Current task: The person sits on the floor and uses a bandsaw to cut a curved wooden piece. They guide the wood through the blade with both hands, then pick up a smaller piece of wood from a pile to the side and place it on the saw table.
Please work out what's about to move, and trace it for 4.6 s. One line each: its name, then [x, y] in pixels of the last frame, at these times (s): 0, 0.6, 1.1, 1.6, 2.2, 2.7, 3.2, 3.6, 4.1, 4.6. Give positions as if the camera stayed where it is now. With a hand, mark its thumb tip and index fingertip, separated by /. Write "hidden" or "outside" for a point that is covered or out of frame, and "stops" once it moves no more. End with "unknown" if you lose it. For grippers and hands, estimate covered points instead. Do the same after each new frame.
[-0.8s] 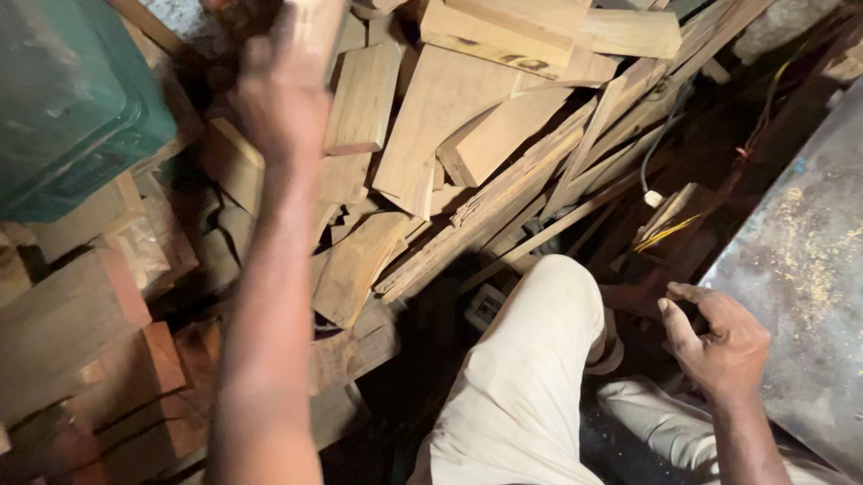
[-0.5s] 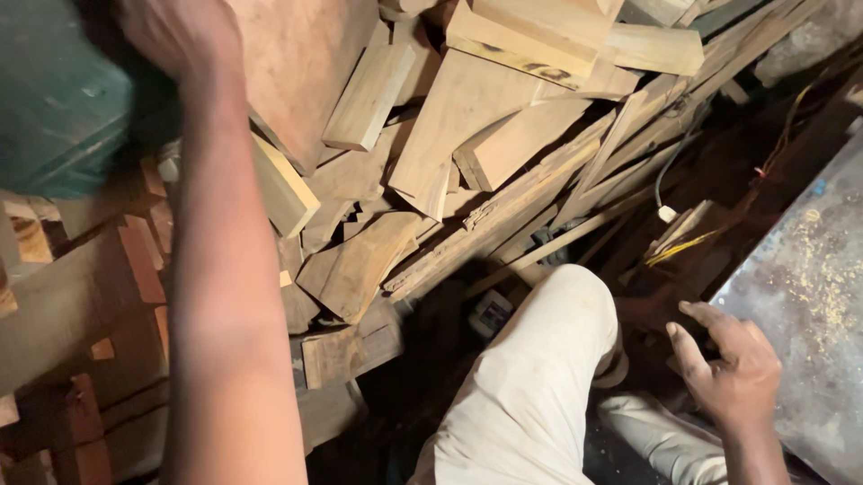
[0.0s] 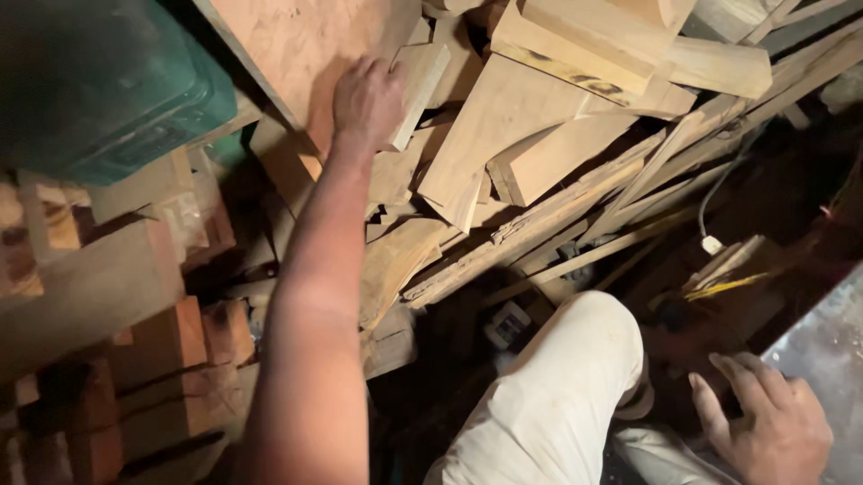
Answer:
curved golden wooden piece: hidden hidden hidden hidden hidden [353, 69] [360, 70] [367, 90] [406, 120] [440, 71]
large reddish wooden board: [303, 47] [303, 47] [303, 47] [325, 87] [177, 97] [418, 64] stops
small pale wooden plank: [410, 92] [356, 87] [356, 87] [349, 94] [340, 101] [460, 186] stops
curved pale wooden offcut: [492, 119] [486, 89] [510, 120] [613, 241] stops
left hand: [387, 84]/[396, 68] [470, 111]/[429, 116] [470, 132]/[462, 118] [381, 73]/[388, 19] [345, 72]/[350, 65] [363, 106]/[366, 75] [348, 104]/[347, 105] [368, 104]/[370, 105] [402, 94]/[394, 104] [382, 5]/outside
right hand: [700, 370]/[721, 351] [673, 390]/[699, 368] [682, 387]/[702, 372] [673, 380]/[688, 371] [660, 389]/[680, 369] [687, 393]/[662, 387] [669, 398]/[690, 375] [670, 407]/[697, 383] [655, 421]/[688, 400] [673, 408]/[698, 388]

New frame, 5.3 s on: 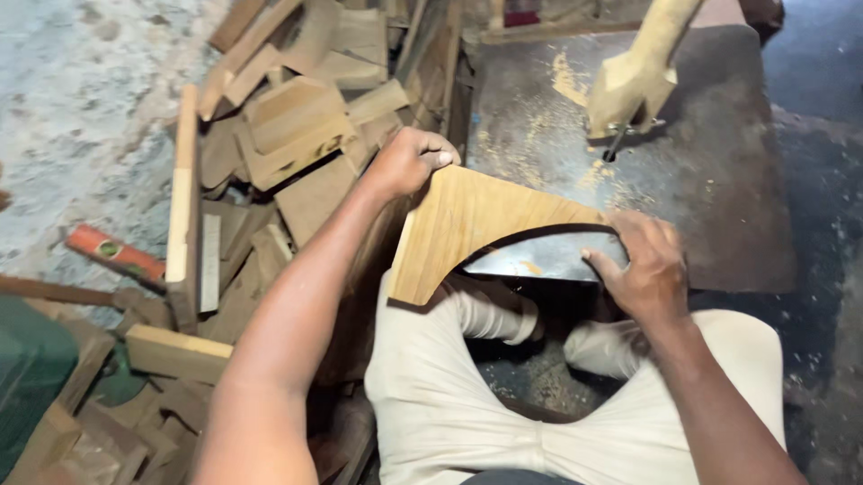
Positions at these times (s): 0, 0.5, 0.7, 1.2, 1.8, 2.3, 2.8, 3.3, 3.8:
curved golden wooden piece: [465, 213] [526, 206] [544, 201] [541, 171] [542, 169] [543, 170] stops
left hand: [449, 161]/[452, 162] [505, 168]/[502, 152] [527, 173]/[512, 148] [524, 144]/[501, 124] [521, 143]/[496, 126] [566, 173]/[544, 125] [563, 206]/[539, 127] stops
right hand: [585, 254]/[613, 213] [629, 233]/[646, 215] [645, 221]/[660, 203] [663, 144]/[668, 149] [667, 125]/[665, 142] [666, 124]/[664, 138] [662, 126]/[663, 141] [669, 129]/[665, 142] [668, 128]/[662, 138]

